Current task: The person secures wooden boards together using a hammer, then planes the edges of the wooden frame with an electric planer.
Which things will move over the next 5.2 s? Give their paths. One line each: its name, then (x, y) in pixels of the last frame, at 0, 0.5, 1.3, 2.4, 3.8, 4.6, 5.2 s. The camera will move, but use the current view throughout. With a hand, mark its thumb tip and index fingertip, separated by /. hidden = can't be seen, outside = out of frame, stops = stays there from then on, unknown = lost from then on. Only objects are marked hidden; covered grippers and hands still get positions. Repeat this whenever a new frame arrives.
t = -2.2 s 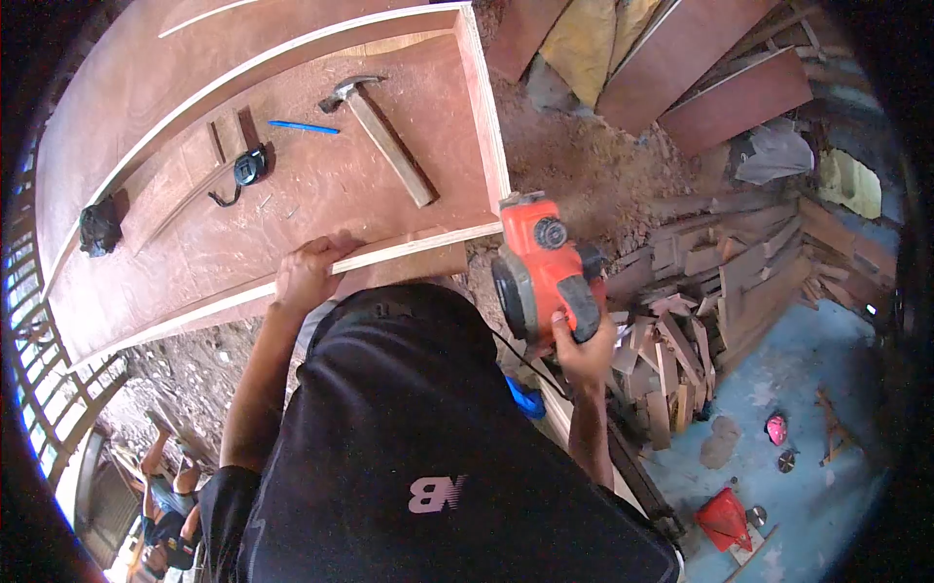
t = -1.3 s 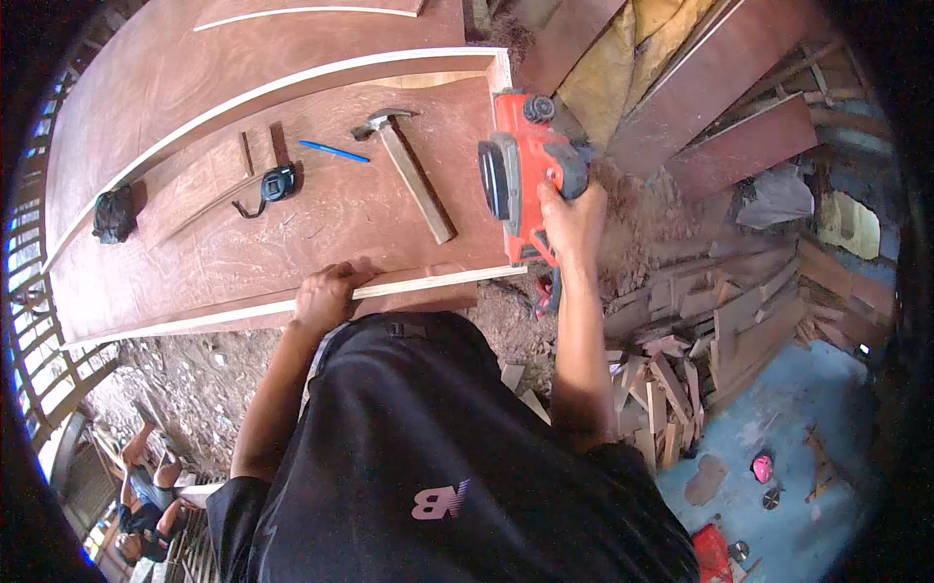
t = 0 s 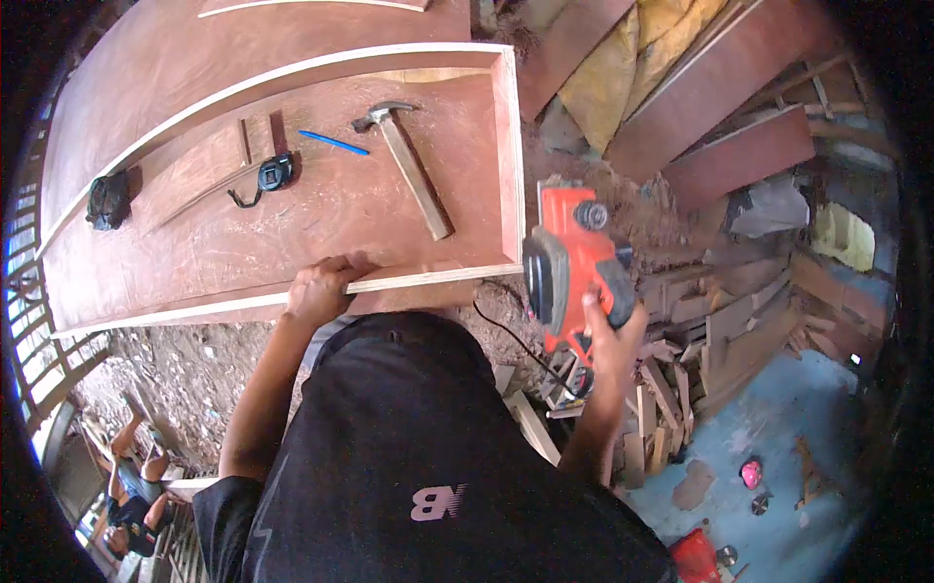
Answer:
orange electric planer: (579, 271) (540, 304) (525, 138) (592, 321) (534, 223) (524, 95) (622, 210)
right hand: (585, 294)/(600, 287) (543, 344)/(560, 330) (540, 136)/(546, 141) (602, 334)/(613, 327) (546, 244)/(556, 238) (539, 84)/(540, 96) (635, 226)/(645, 215)

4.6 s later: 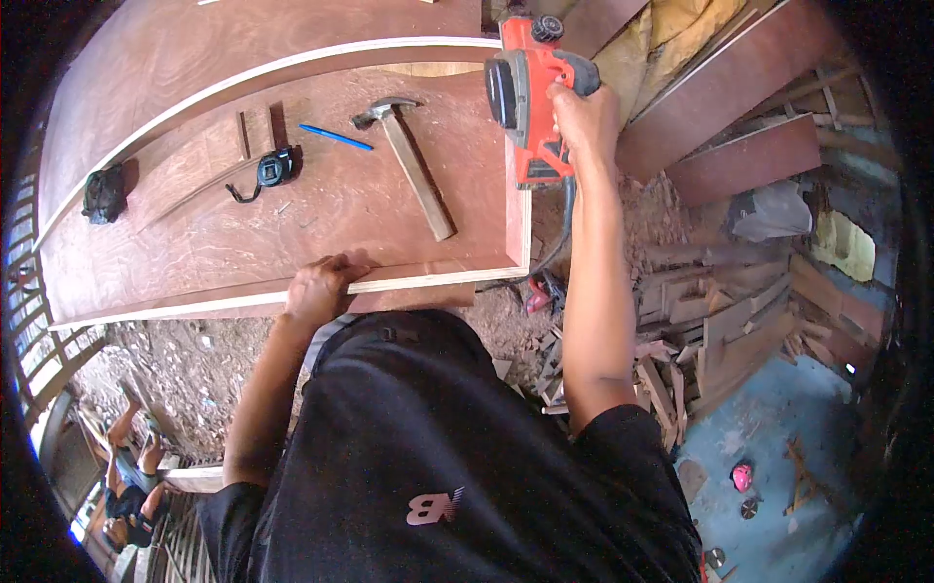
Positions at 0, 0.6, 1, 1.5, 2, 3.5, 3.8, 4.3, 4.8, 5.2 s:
orange electric planer: (537, 96) (634, 224) (570, 364) (554, 365) (559, 365) (532, 86) (531, 66) (611, 119) (587, 316) (553, 329)
left hand: (347, 287)/(366, 270) (362, 300)/(377, 268) (571, 348)/(583, 307) (596, 329)/(590, 317) (458, 340)/(469, 310) (387, 291)/(394, 261) (385, 291)/(394, 260) (373, 291)/(390, 262) (391, 288)/(398, 263) (387, 290)/(393, 267)
right hand: (554, 86)/(554, 98) (647, 242)/(656, 230) (570, 390)/(584, 373) (550, 404)/(568, 386) (560, 405)/(573, 394) (548, 74)/(550, 82) (545, 51)/(547, 62) (625, 119)/(630, 122) (593, 354)/(603, 347) (554, 372)/(567, 364)

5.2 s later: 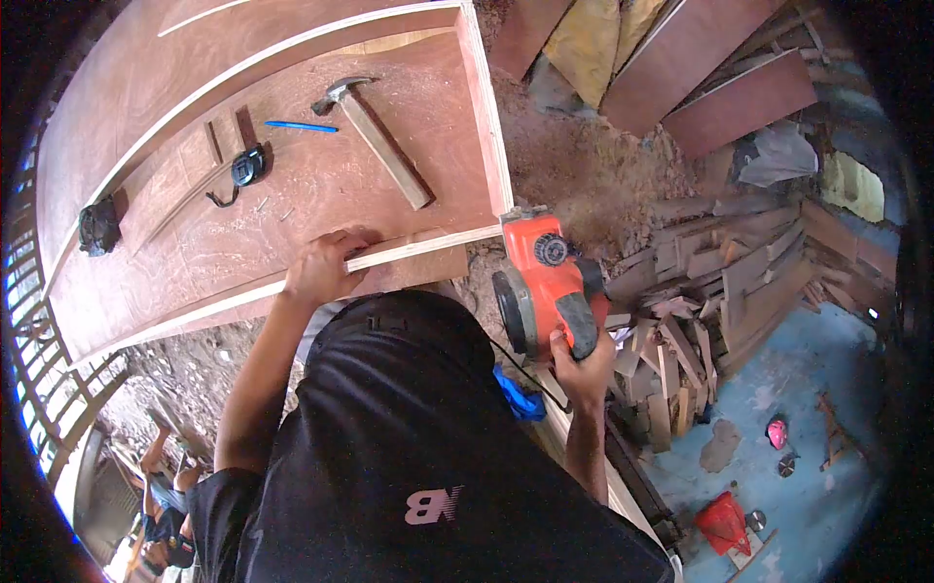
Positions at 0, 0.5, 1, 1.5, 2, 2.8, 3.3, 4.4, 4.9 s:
orange electric planer: (547, 284) (521, 211) (499, 121) (485, 52) (480, 11) (583, 303) (561, 317) (537, 271) (524, 201)
left hand: (368, 267)/(371, 243) (372, 264)/(374, 239) (368, 269)/(373, 236) (362, 269)/(371, 236) (359, 271)/(372, 241) (367, 269)/(376, 240) (458, 259)/(463, 224) (391, 265)/(399, 233) (389, 258)/(394, 233)
right hand: (554, 331)/(568, 321) (528, 252)/(542, 241) (515, 132)/(523, 126) (500, 42)/(504, 54) outside/(499, 3) (590, 319)/(603, 311) (568, 331)/(579, 321) (545, 320)/(556, 310) (537, 238)/(554, 225)

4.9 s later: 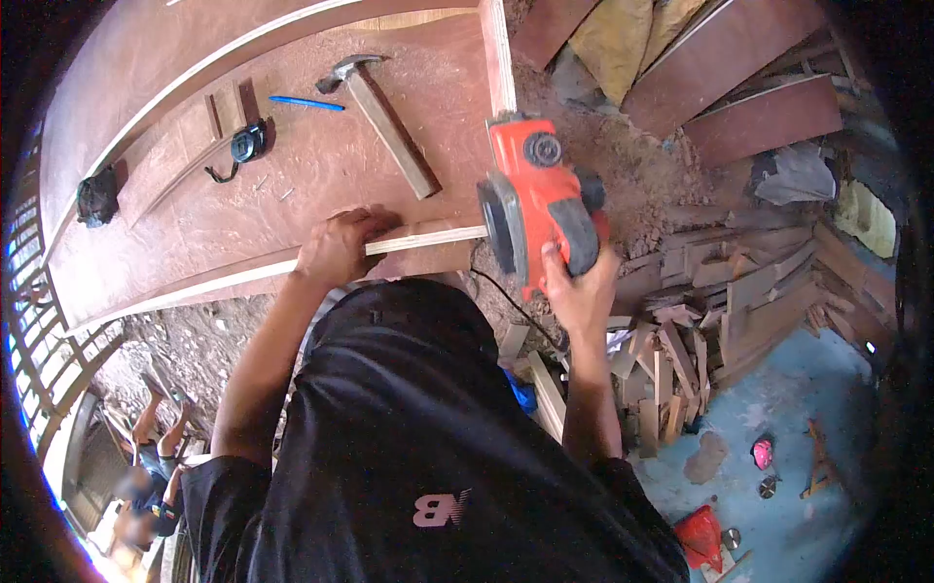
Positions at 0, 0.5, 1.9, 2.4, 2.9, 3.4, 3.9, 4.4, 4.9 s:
orange electric planer: (537, 204) (606, 228) (522, 124) (510, 45) (508, 20) outside (617, 262) (518, 351) (510, 351)
left hand: (389, 248)/(396, 222) (388, 247)/(395, 222) (379, 255)/(394, 219) (376, 257)/(392, 221) (373, 259)/(394, 218) (377, 258)/(393, 225) (381, 258)/(392, 220) (477, 30)/(464, 3) outside
right hand: (547, 245)/(566, 233) (611, 279)/(630, 271) (539, 148)/(549, 147) (525, 33)/(531, 51) outside/(526, 10) outside (632, 275)/(648, 268) (533, 351)/(537, 349) (518, 359)/(517, 360)

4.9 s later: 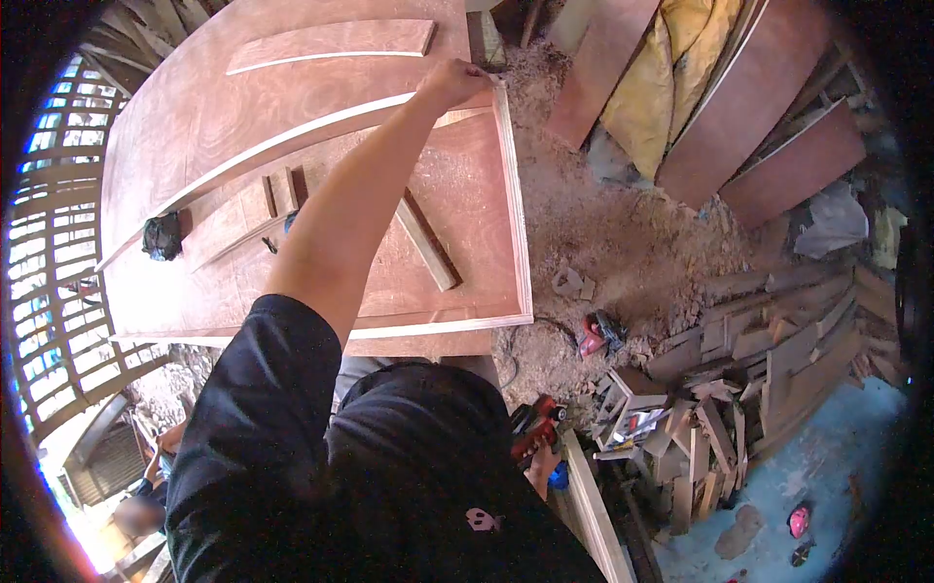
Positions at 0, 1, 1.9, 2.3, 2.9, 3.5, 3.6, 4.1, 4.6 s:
orange electric planer: (536, 429) (533, 431) (530, 419) (534, 422) (567, 392) (534, 319) (528, 296) (505, 189) (606, 234)
left hand: (489, 82)/(483, 81) (479, 88)/(482, 83) (534, 314)/(509, 247) (523, 289)/(514, 256) (458, 295)/(458, 272) (410, 324)/(423, 305) stops
right hand: (542, 436)/(542, 438) (535, 434)/(538, 428) (531, 420)/(539, 415) (533, 420)/(542, 414) (563, 440)/(580, 429) (533, 365)/(553, 351) (532, 338)/(553, 326) (513, 195)/(528, 196) (615, 252)/(631, 249)

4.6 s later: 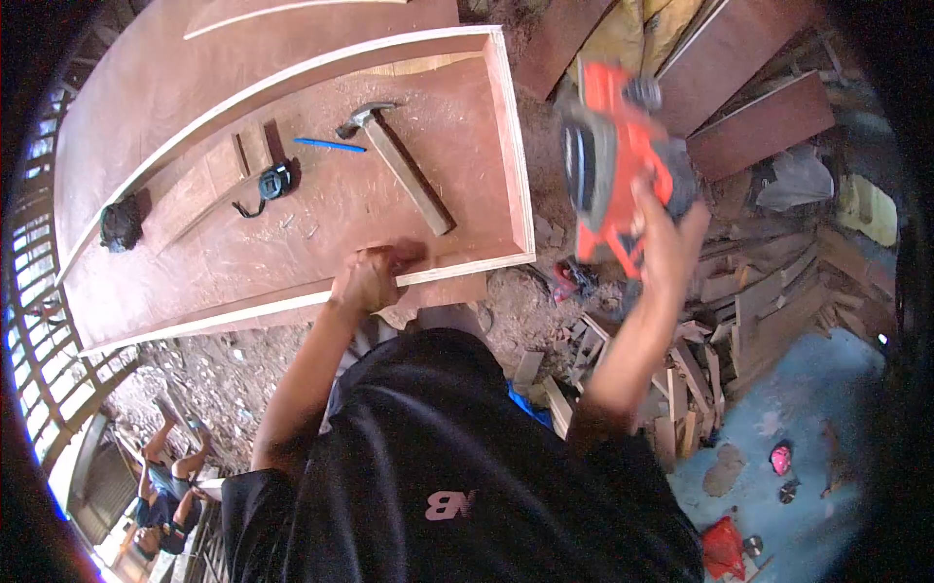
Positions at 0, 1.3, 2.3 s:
orange electric planer: (622, 166) (560, 360) (542, 290)
left hand: (408, 272)/(419, 253) (423, 279)/(400, 258) (405, 274)/(403, 258)
right hand: (633, 183)/(645, 181) (545, 374)/(564, 368) (542, 314)/(553, 296)

